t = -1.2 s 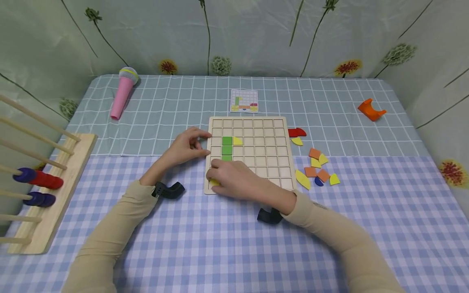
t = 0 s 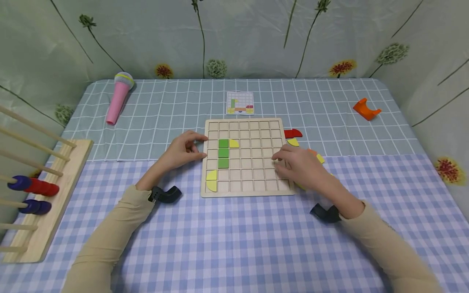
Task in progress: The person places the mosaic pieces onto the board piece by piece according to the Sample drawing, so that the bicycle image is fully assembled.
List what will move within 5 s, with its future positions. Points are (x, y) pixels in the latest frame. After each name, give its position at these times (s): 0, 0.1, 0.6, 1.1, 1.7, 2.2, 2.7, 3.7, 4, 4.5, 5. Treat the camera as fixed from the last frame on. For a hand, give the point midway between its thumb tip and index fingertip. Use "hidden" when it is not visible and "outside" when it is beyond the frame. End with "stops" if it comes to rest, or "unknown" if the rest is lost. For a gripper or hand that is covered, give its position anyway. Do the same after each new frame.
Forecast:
yellow quarter-circle tile: hidden hidden (312, 163) (310, 164) (307, 163) (282, 164) (254, 169) (227, 177) (224, 176) stops
right hand: (274, 164) (279, 163) (304, 164) (307, 166) (305, 165) (280, 165) (251, 169) (224, 177) (221, 177) stops

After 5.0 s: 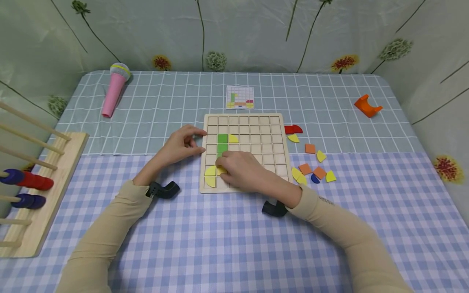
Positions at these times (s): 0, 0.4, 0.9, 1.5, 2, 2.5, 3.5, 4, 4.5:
yellow quarter-circle tile: (293, 138) (293, 138) (293, 138) (293, 138) (293, 139) (293, 139) (293, 148) (273, 161) (251, 171)
right hand: (217, 171) (218, 172) (230, 169) (265, 157) (288, 146) (294, 141) (293, 149) (272, 162) (249, 172)

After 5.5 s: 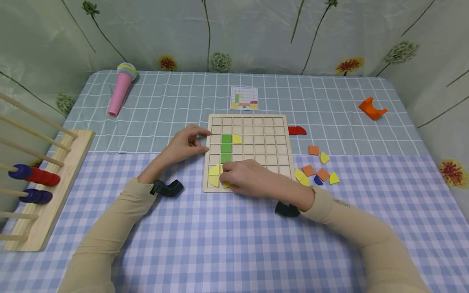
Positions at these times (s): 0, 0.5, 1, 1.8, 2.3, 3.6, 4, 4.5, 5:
orange square tile: (314, 151) (314, 151) (314, 151) (314, 153) (315, 154) (313, 156) (313, 156) (306, 159) (290, 167)
right hand: (223, 185) (222, 184) (235, 178) (287, 167) (309, 156) (311, 159) (311, 159) (304, 163) (288, 169)

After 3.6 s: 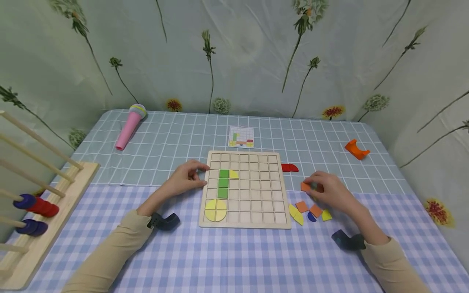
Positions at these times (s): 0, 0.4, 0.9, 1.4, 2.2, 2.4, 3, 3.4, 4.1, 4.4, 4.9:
orange square tile: (306, 187) (305, 187) (299, 189) (284, 197) (247, 206) (239, 206) (233, 204) stops
right hand: (304, 189) (304, 189) (297, 193) (282, 198) (244, 208) (236, 208) (229, 207) (230, 206) (269, 199) (284, 200) (300, 202)

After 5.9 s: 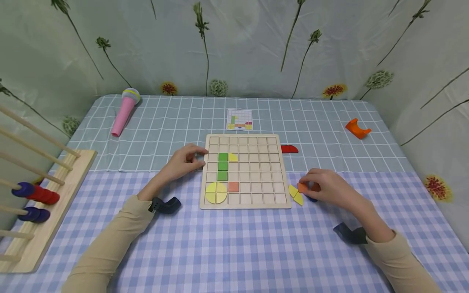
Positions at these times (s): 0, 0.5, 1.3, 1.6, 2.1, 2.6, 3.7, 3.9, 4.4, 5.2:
orange square tile: (303, 188) (300, 185) (276, 181) (266, 182) (252, 185) (248, 186) stops
right hand: (300, 191) (296, 188) (274, 184) (262, 186) (251, 187) (245, 187) (268, 186) (278, 186) (305, 186) (315, 193)

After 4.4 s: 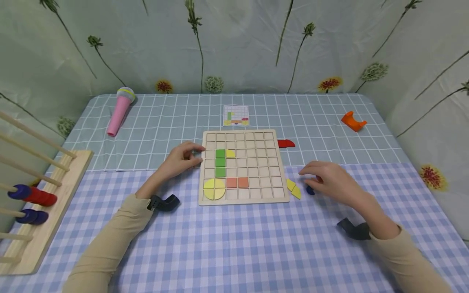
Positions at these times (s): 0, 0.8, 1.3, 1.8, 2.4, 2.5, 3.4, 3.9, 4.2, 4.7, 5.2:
orange square tile: hidden (312, 185) (312, 184) (305, 181) (283, 177) (280, 176) (257, 181) stops
right hand: (302, 180) (312, 186) (311, 188) (302, 184) (280, 179) (277, 179) (255, 182) (251, 183) (251, 183) (268, 172) (286, 153)

